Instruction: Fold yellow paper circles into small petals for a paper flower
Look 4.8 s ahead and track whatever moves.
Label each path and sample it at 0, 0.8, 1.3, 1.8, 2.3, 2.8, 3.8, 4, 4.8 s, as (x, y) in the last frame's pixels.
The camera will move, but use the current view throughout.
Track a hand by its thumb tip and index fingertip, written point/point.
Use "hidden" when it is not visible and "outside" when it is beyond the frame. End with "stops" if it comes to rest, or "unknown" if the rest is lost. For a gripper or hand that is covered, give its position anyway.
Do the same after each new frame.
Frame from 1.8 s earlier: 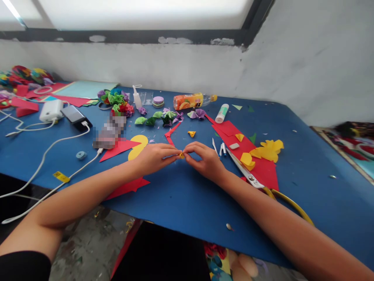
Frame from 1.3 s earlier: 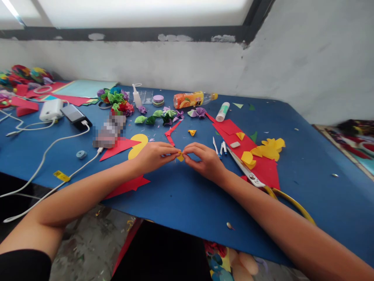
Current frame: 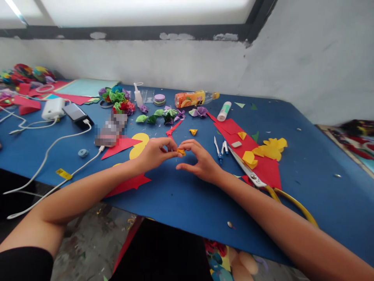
small folded yellow paper petal: (181, 152) (182, 152) (181, 164) (174, 167) (174, 168) (174, 168) (174, 168) (173, 168) (174, 160)
left hand: (183, 153)/(175, 153) (182, 150)/(179, 144) (178, 156)/(175, 160) (175, 162)/(171, 165) (172, 162)/(172, 164) (171, 163)/(171, 164) (163, 162)/(171, 166) (167, 158)/(172, 162) (178, 155)/(177, 156)
right hand: (176, 163)/(178, 151) (183, 155)/(180, 151) (178, 158)/(180, 156) (178, 163)/(179, 165) (180, 163)/(177, 163) (179, 164)/(177, 163) (187, 162)/(181, 165) (180, 163)/(179, 163) (181, 157)/(180, 157)

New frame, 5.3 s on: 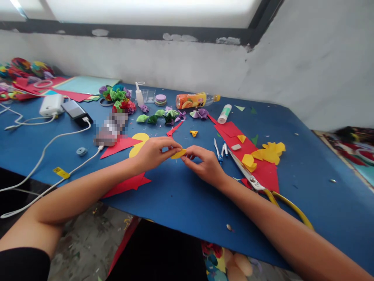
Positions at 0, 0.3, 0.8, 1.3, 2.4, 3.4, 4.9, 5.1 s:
small folded yellow paper petal: (179, 155) (183, 156) (183, 156) (182, 156) (179, 157) (182, 155) (191, 139) (188, 134)
left hand: (179, 149)/(180, 151) (180, 154)/(181, 153) (182, 158)/(184, 156) (179, 154)/(182, 154) (182, 157)/(177, 159) (177, 155)/(179, 156) (167, 140)/(159, 129) (160, 132)/(151, 123)
right hand: (183, 156)/(182, 156) (187, 155)/(186, 157) (188, 156)/(187, 159) (184, 158)/(183, 158) (181, 156)/(181, 159) (183, 152)/(183, 156) (193, 140)/(194, 139) (195, 142)/(196, 130)

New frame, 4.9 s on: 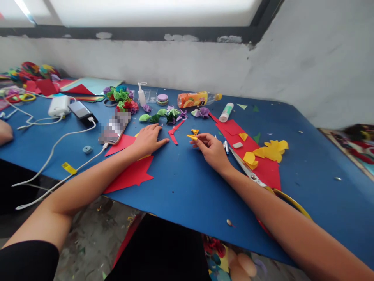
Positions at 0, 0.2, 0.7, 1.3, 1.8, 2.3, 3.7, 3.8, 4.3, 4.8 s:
yellow paper circle: (137, 135) (140, 136) (146, 137) (169, 125) (185, 141) (183, 144) (181, 149) stops
left hand: (168, 138)/(161, 128) (162, 131)/(153, 123) (151, 142)/(145, 131) (167, 123)/(162, 123) (181, 142)/(178, 141) (182, 149)/(181, 138) (179, 152)/(181, 149) (179, 153)/(181, 147) (176, 152)/(183, 132) (181, 154)/(186, 139)
right hand: (194, 138)/(195, 138) (196, 140)/(197, 128) (198, 140)/(201, 126) (194, 140)/(196, 129) (193, 141)/(190, 140) (187, 147)/(190, 141) (182, 154)/(180, 149) (183, 154)/(181, 147) (191, 148)/(184, 141) (186, 148)/(183, 144)

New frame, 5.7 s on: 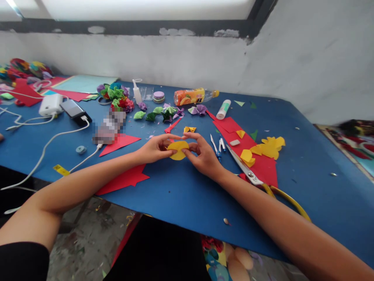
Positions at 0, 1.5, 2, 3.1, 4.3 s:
yellow paper circle: (178, 150) (177, 151) (175, 154) (179, 149) (180, 140)
left hand: (177, 151)/(182, 139) (177, 156)/(182, 153) (179, 160)/(181, 155) (178, 156)/(174, 158) (181, 150)/(182, 141)
right hand: (183, 150)/(181, 135) (178, 149)/(182, 154) (179, 150)/(185, 156) (179, 151)/(180, 154) (191, 140)/(184, 134)

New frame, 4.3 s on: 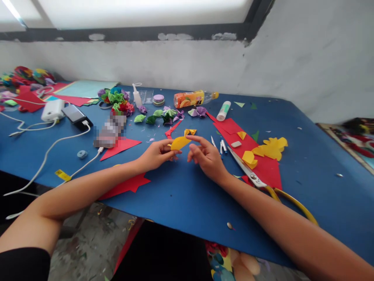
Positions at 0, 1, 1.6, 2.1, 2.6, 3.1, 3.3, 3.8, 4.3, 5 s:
yellow paper circle: (180, 143) (181, 150) (181, 147) (182, 151) (183, 148) (180, 151) (179, 153) (178, 153) stops
left hand: (181, 153)/(182, 144) (179, 149)/(180, 140) (175, 150)/(180, 142) (175, 153)/(183, 149) (174, 150)/(182, 146) (173, 151)/(181, 148) (172, 152)/(181, 150) (176, 149)/(179, 147) (180, 147)/(181, 145) (180, 146)/(181, 148)
right hand: (191, 143)/(184, 137) (187, 151)/(185, 141) (184, 151)/(183, 149) (185, 152)/(185, 155) (185, 149)/(187, 151) (186, 151)/(181, 149) (184, 151)/(181, 151) (183, 152)/(182, 143) (183, 147)/(183, 141) (179, 150)/(179, 155)

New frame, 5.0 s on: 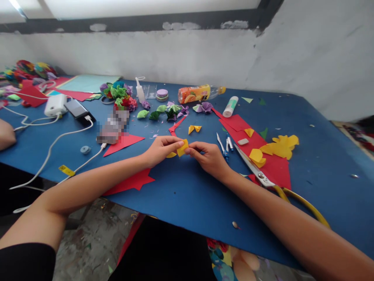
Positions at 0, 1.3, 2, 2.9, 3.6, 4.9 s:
left hand: (186, 143)/(186, 145) (185, 143)/(180, 147) (184, 147)/(183, 150) (184, 151)/(186, 152) (182, 148)/(187, 142) (171, 154)/(171, 143)
right hand: (185, 147)/(184, 152) (182, 152)/(184, 155) (188, 145)/(187, 146) (189, 147)/(188, 149) (189, 145)/(184, 145) (196, 144)/(189, 147)

